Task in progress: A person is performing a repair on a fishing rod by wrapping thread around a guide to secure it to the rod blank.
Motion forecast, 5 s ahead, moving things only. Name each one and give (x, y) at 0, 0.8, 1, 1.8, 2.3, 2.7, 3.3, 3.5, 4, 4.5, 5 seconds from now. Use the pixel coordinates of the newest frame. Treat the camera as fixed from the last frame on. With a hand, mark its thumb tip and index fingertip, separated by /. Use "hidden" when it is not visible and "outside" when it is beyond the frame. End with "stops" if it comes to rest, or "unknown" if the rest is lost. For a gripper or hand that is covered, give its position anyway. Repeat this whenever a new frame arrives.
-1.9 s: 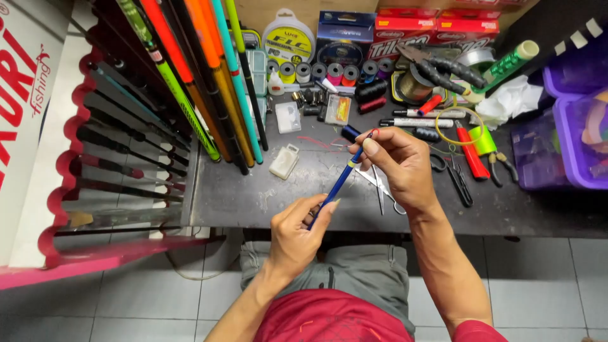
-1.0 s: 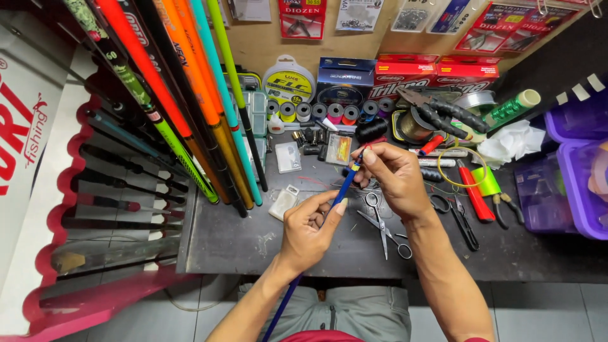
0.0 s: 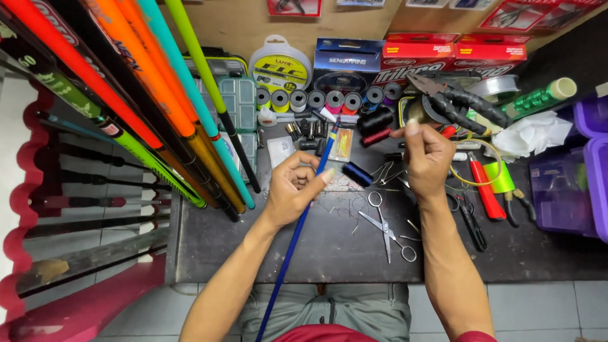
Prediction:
blue fishing rod section: (312, 195) (307, 195) (309, 196) (319, 201) (308, 202) (307, 208) (310, 205) (308, 204) (305, 201) (304, 200) (313, 196)
dark blue thread spool: (357, 174) (369, 161) (368, 170) (367, 201) (394, 141) (375, 157) (368, 169) stops
left hand: (331, 174)/(322, 168) (332, 173)/(332, 161) (342, 181)/(341, 155) (348, 204)/(359, 169) (333, 193)/(351, 207) (328, 217)/(346, 233) (335, 204)/(353, 220) (333, 200)/(351, 215) (332, 195)/(349, 208) (331, 192)/(347, 205) (335, 183)/(347, 173)
right hand: (411, 121)/(395, 131) (369, 166)/(363, 149) (372, 169)/(361, 151) (376, 197)/(351, 186) (398, 139)/(396, 124) (370, 162)/(366, 148) (363, 196)/(328, 183) (358, 195)/(356, 200) (384, 167)/(374, 158) (350, 202)/(342, 202) (393, 155)/(388, 153)

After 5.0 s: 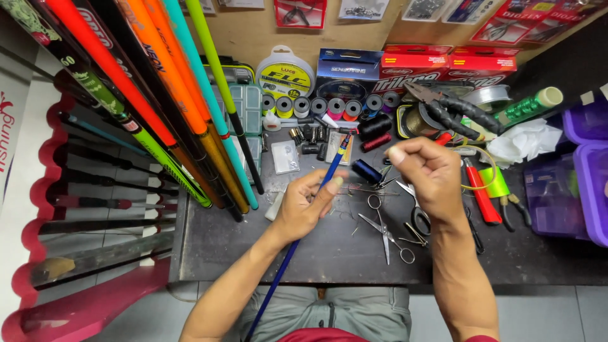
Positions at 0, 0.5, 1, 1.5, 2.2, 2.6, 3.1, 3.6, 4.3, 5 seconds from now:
blue fishing rod section: (316, 194) (340, 181) (356, 174) (355, 169) (357, 167) (347, 180) (346, 189) (356, 181) (346, 185) (344, 180)
left hand: (337, 181)/(349, 173) (369, 157)/(370, 126) (384, 146)/(383, 125) (384, 153)/(368, 120) (382, 144)/(384, 116) (370, 138)/(389, 117) (373, 128)/(389, 147) (363, 135)/(381, 121) (364, 142)/(364, 137) (368, 144)/(364, 136)
right hand: (392, 155)/(388, 153) (449, 111)/(439, 116) (415, 142)/(418, 140) (402, 135)/(402, 138) (400, 129)/(401, 135) (410, 146)/(437, 94) (402, 153)/(392, 131) (396, 141)/(398, 135) (386, 146)/(391, 136) (405, 143)/(400, 143)

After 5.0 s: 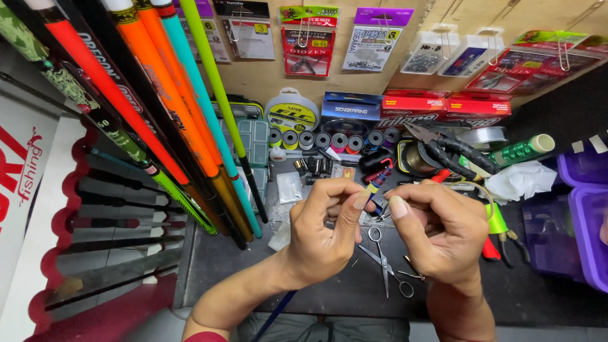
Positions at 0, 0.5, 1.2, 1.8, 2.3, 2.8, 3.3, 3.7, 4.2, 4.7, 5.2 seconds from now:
left hand: (361, 202)/(358, 193) (356, 196)/(357, 192) (356, 197)/(355, 189) (356, 194)/(355, 188) (355, 193)/(354, 188) (357, 196)/(356, 188) (359, 197)/(360, 190) (353, 185)/(360, 187) (359, 193)/(365, 194) (368, 205)/(362, 183) (377, 203)/(377, 187)
right hand: (396, 200)/(391, 198) (389, 201)/(386, 200) (387, 199)/(386, 201) (384, 205)/(382, 205) (380, 204)/(380, 204) (387, 203)/(384, 200) (389, 199)/(385, 197) (380, 206)/(376, 205) (380, 203)/(378, 200) (386, 188)/(388, 185) (387, 190)/(387, 188)

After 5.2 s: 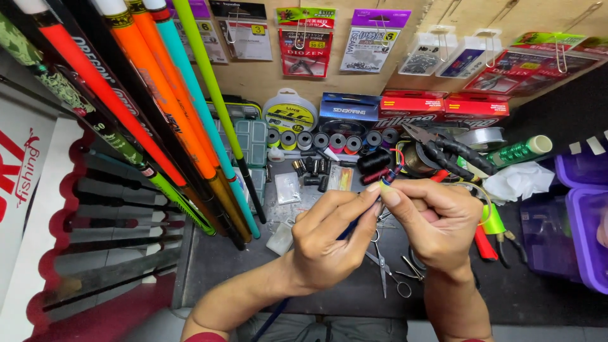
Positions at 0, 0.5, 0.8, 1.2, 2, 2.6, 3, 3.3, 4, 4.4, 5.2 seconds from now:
blue fishing rod section: (344, 234) (336, 217) (335, 219) (331, 219) (328, 220) (329, 218) (331, 218) (333, 216) (341, 215) (341, 220) (338, 226)
left hand: (375, 205)/(375, 189) (366, 203)/(363, 181) (362, 202)/(365, 177) (351, 196)/(366, 174) (350, 193)/(376, 179) (350, 195)/(364, 180) (349, 196)/(366, 181) (364, 206)/(367, 181) (375, 210)/(371, 186) (367, 199)/(380, 192) (372, 199)/(376, 210)
right hand: (386, 191)/(386, 189) (408, 195)/(412, 205) (408, 193)/(412, 201) (412, 189)/(416, 197) (403, 190)/(408, 197) (404, 187)/(409, 196) (405, 188)/(409, 197) (404, 189)/(408, 199) (401, 192)/(404, 200) (403, 191)/(405, 197) (384, 199)/(386, 206)

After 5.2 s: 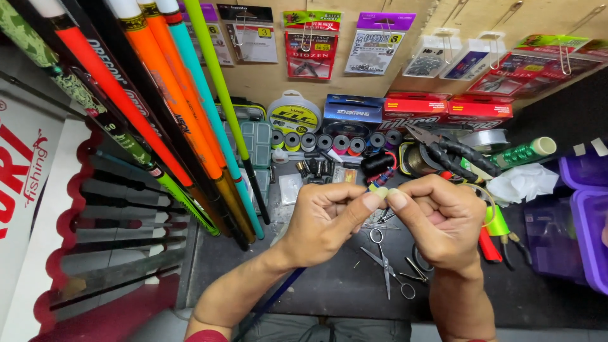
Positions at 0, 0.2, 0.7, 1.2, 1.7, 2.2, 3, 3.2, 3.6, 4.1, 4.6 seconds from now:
blue fishing rod section: (343, 226) (339, 230) (321, 237) (313, 243) (330, 253) (338, 244) (326, 228) stops
metal nail clippers: (413, 271) (413, 271) (413, 271) (411, 276) (411, 265) (436, 244) (380, 211) (383, 212) (382, 212) (382, 210) (386, 207)
left hand: (377, 199)/(381, 210) (378, 197)/(381, 208) (361, 198)/(362, 212) (355, 205)/(355, 219) (369, 212)/(359, 223) (370, 207)/(356, 220) (354, 196)/(346, 209) (358, 196)/(349, 205) stops
right hand: (389, 199)/(391, 206) (395, 199)/(396, 206) (431, 202)/(436, 179) (420, 279)/(416, 272) (416, 277)/(417, 278) (443, 258)/(440, 248) (376, 229)/(416, 204) (378, 230)/(416, 206) (377, 228)/(412, 206) (376, 226)/(412, 206) (385, 223)/(421, 203)

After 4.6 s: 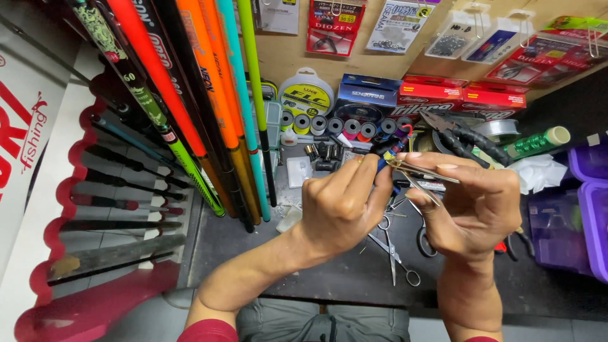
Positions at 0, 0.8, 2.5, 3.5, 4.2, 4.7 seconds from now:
blue fishing rod section: (351, 199) (343, 189) (339, 201) (354, 188) (357, 182) (350, 195)
metal nail clippers: (418, 175) (450, 189) (414, 242) stops
left hand: (385, 165)/(375, 175) (374, 159)/(367, 175) (382, 167)/(377, 184) (400, 181)/(387, 155) (391, 158)/(395, 136) (385, 160)/(387, 144)
right hand: (411, 195)/(452, 173) (435, 205)/(462, 180) unknown

